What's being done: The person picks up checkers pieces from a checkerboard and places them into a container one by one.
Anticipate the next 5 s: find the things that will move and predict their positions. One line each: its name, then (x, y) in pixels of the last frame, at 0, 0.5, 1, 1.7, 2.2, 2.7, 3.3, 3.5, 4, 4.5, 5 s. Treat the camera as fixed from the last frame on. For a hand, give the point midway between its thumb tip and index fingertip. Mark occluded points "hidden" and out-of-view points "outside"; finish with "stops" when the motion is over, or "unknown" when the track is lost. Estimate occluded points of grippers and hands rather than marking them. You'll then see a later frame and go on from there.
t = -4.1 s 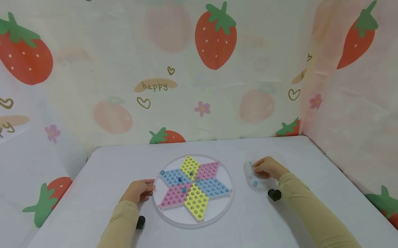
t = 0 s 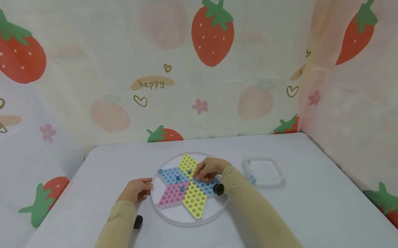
clear glass marble: (195, 178) (195, 178) (197, 171) (219, 161) (236, 159) (245, 159) (252, 161) (253, 162) (252, 164) (252, 166) hidden
right hand: (194, 175) (193, 176) (196, 167) (215, 157) (230, 156) (238, 156) (246, 157) (246, 158) (246, 161) stops

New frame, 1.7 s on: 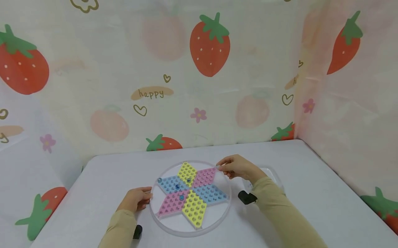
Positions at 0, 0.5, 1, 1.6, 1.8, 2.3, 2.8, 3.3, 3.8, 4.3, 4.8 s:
clear glass marble: (218, 167) (234, 165) (243, 165) (251, 167) (252, 168) (251, 170) (250, 172) hidden hidden hidden hidden
right hand: (214, 164) (228, 162) (237, 163) (244, 164) (245, 165) (244, 168) (244, 171) (244, 168) (236, 157) (219, 157) (198, 164)

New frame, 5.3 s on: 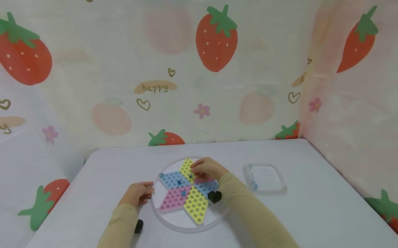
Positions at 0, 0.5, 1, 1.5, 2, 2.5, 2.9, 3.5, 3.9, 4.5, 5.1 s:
blue-tinted glass marble: (191, 176) (191, 176) (190, 176) (191, 176) (193, 175) (201, 171) (211, 168) (227, 166) (236, 166) (249, 166) (258, 168)
right hand: (189, 166) (187, 171) (188, 173) (189, 174) (191, 174) (200, 169) (208, 165) (222, 163) (231, 163) (242, 162) (250, 166)

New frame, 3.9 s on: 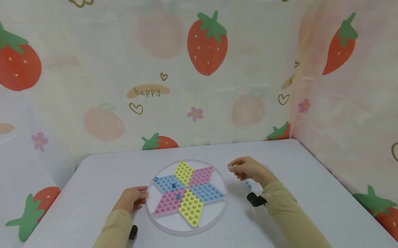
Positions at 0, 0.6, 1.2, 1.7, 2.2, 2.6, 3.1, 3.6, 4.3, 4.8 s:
blue-tinted glass marble: (230, 167) (242, 167) (251, 169) (251, 171) (250, 172) hidden hidden hidden hidden hidden
right hand: (224, 165) (236, 164) (244, 166) (244, 168) (244, 169) (244, 166) (239, 158) (224, 156) (203, 160) (192, 165)

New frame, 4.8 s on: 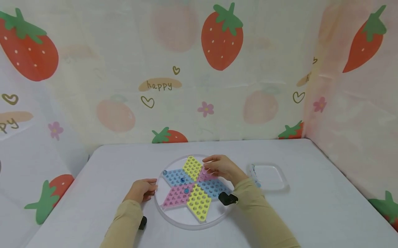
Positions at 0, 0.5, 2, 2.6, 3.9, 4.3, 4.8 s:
light blue glass marble: (187, 191) (187, 191) (187, 191) (186, 191) (214, 172) (226, 167) (240, 166)
right hand: (201, 160) (192, 167) (185, 186) (184, 187) (210, 169) (222, 165) (235, 163)

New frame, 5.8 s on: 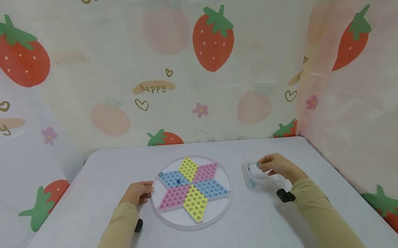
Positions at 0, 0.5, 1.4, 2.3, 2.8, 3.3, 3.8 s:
light blue glass marble: (259, 165) (260, 167) (256, 175) hidden hidden hidden hidden
right hand: (251, 163) (253, 167) (251, 172) (238, 157) (224, 156) (208, 158) (194, 163)

